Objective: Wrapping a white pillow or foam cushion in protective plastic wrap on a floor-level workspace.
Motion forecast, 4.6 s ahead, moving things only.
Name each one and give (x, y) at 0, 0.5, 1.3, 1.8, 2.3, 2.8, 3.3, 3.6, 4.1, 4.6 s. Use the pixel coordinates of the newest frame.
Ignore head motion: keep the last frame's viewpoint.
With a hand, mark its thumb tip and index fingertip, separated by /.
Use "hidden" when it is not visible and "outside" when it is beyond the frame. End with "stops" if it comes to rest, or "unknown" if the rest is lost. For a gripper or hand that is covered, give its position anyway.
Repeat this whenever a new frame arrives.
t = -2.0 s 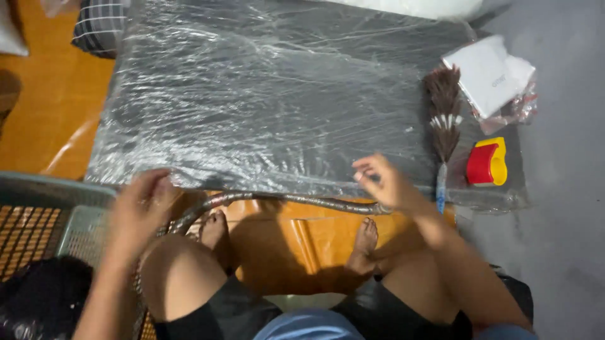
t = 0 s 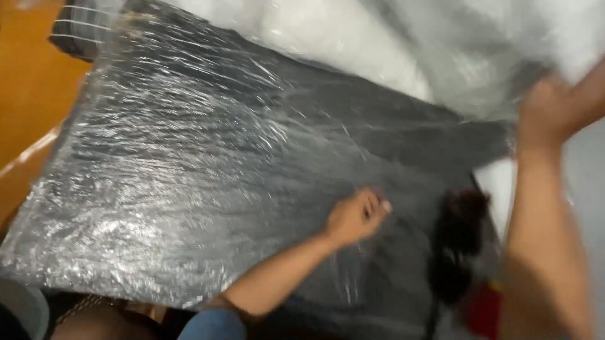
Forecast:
white pillow in clear plastic bag: (482, 47) (240, 237) (299, 268) (338, 207) (338, 205) (338, 210) (334, 227) (333, 225) (327, 217) (324, 197)
brown feather duster: (452, 260) (452, 260) (452, 260) (452, 260) (473, 234) (514, 229) (500, 203) (397, 165) (388, 149) (519, 115)
left hand: (384, 208)/(373, 212) (146, 189)/(177, 176) (235, 326)/(206, 274) (269, 254)/(229, 219) (284, 304)/(328, 272) (270, 315)/(302, 267) (305, 331)/(307, 280) (283, 287)/(210, 219) (323, 334)/(300, 297) (313, 312)/(297, 293)
right hand: (569, 75)/(603, 36) (419, 247)/(428, 223) outside/(374, 334) (402, 274)/(389, 271) (440, 281)/(467, 274) (486, 299)/(494, 277) (477, 245)/(480, 239) (436, 246)/(446, 226) (450, 241)/(454, 215) (526, 165)/(538, 156)

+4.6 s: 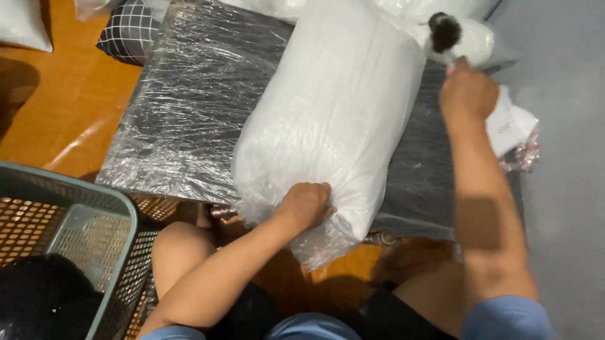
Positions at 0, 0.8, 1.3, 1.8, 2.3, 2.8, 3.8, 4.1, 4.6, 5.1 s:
white pillow in clear plastic bag: (331, 118) (327, 123) (334, 126) (340, 130) (329, 119) (326, 122) (311, 123) (312, 124) (309, 123) (346, 145)
brown feather duster: (445, 40) (303, 213) (440, 108) (308, 119) (468, 112) (369, 94) (417, 149) (409, 133) (401, 132) (423, 110)
left hand: (332, 207)/(318, 197) (183, 91)/(188, 106) (252, 112)/(226, 118) (270, 121)/(244, 95) (324, 172)/(296, 125) (286, 142)/(264, 106) (211, 103)/(182, 100) (213, 109)/(182, 111) (207, 102)/(186, 118) (275, 137)/(249, 142)
right hand: (456, 69)/(463, 64) (380, 239)/(372, 224) (424, 176)/(417, 184) (338, 226)/(334, 220) (463, 150)/(471, 142) (378, 171)/(380, 140) (384, 220)/(382, 217) (400, 202)/(394, 206) (396, 203)/(394, 205) (423, 181)/(432, 162)

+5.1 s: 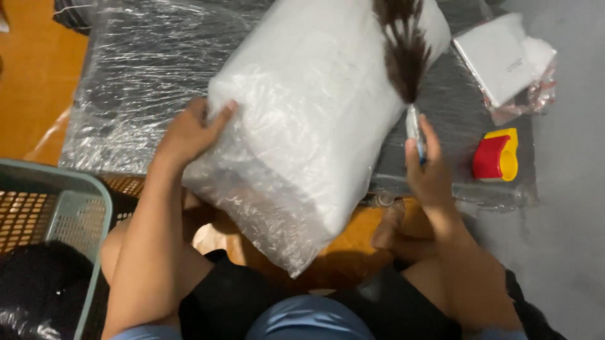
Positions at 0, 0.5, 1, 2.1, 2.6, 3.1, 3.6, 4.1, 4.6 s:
white pillow in clear plastic bag: (317, 109) (316, 102) (320, 99) (377, 76) (285, 98) (285, 92) (291, 93) (295, 84) (290, 90)
brown feather duster: (406, 57) (299, 118) (461, 75) hidden (447, 87) stops
left hand: (231, 107)/(209, 114) (123, 64)/(131, 82) (208, 85)/(182, 87) (307, 129)/(284, 142) (310, 217)/(325, 237) (329, 318)/(344, 315) (321, 162)/(275, 97) (287, 138)/(229, 90) (316, 197)/(316, 138)
right hand: (410, 143)/(421, 119) (349, 209)/(343, 180) (442, 141)/(459, 132) (391, 164)/(418, 144) (277, 208)/(272, 169) (296, 216)/(287, 174) (354, 173)/(366, 135) (396, 153)/(398, 131) (438, 145)/(446, 144)

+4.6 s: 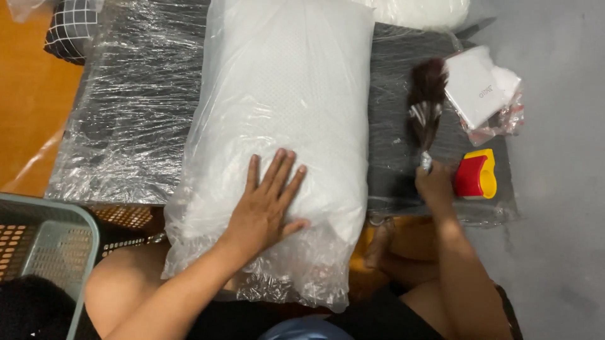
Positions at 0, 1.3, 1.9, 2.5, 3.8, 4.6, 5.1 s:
white pillow in clear plastic bag: (281, 123) (292, 114) (295, 125) (274, 134) (278, 131) (278, 121) (268, 124)
brown feather duster: (425, 115) (237, 205) (277, 43) (318, 102) (304, 151) (324, 24) (316, 201)
left hand: (307, 225)/(307, 169) (316, 240)/(307, 224) (321, 242)/(311, 227) (307, 252)/(311, 236) (202, 123)/(183, 125) (310, 232)/(298, 225) (243, 200)/(248, 215)
right hand: (421, 170)/(427, 169) (348, 200)/(345, 184) (365, 90)/(377, 84) (379, 177)/(391, 178) (389, 194)/(398, 186) (379, 74)/(380, 54) (391, 223)/(399, 207)

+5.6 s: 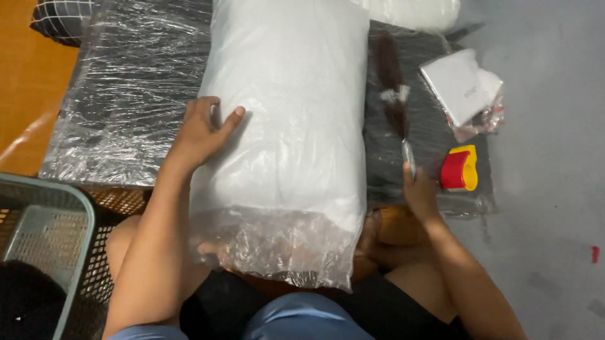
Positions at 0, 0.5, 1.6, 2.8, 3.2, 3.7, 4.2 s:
white pillow in clear plastic bag: (286, 113) (290, 111) (311, 85) (299, 77) (305, 101) (305, 111) (305, 111)
brown feather duster: (395, 99) (413, 115) (413, 115) (421, 75) (446, 78) (234, 216) (281, 141)
left hand: (243, 112)/(217, 105) (253, 128)/(218, 124) (280, 156)/(303, 115) (227, 123)/(227, 75) (289, 186)/(306, 143) (116, 81)/(130, 81) (117, 69)/(122, 79)
right hand: (407, 167)/(412, 180) (357, 169)/(364, 173) (383, 154)/(371, 131) (405, 142)/(413, 130) (425, 142)/(438, 129) (325, 242)/(311, 215) (329, 229)/(325, 199)

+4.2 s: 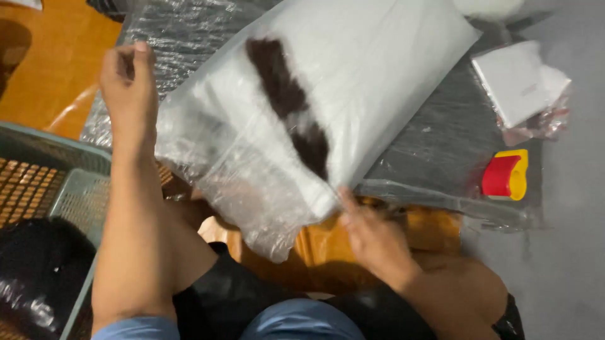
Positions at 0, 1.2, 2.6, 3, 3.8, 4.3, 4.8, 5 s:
white pillow in clear plastic bag: (321, 94) (346, 106) (376, 85) (373, 92) (370, 111) (365, 117) stops
brown feather duster: (301, 127) (459, 96) (464, 100) stops
curved metal bow with wire: hidden hidden hidden hidden hidden hidden (299, 198) (311, 209)
left hand: (139, 47)/(144, 58) (264, 110)/(239, 112) (296, 106)/(264, 83) (295, 109)/(280, 84) (329, 115)/(329, 100) (340, 142)/(336, 134) (292, 111)/(290, 107) (296, 131)/(294, 119)
right hand: (346, 223)/(344, 191) (450, 158)/(465, 144) (475, 148)/(468, 150) (456, 168)/(448, 189) (382, 178)/(383, 172) (412, 215)/(418, 208) (379, 206)/(383, 195) (373, 210)/(374, 199)

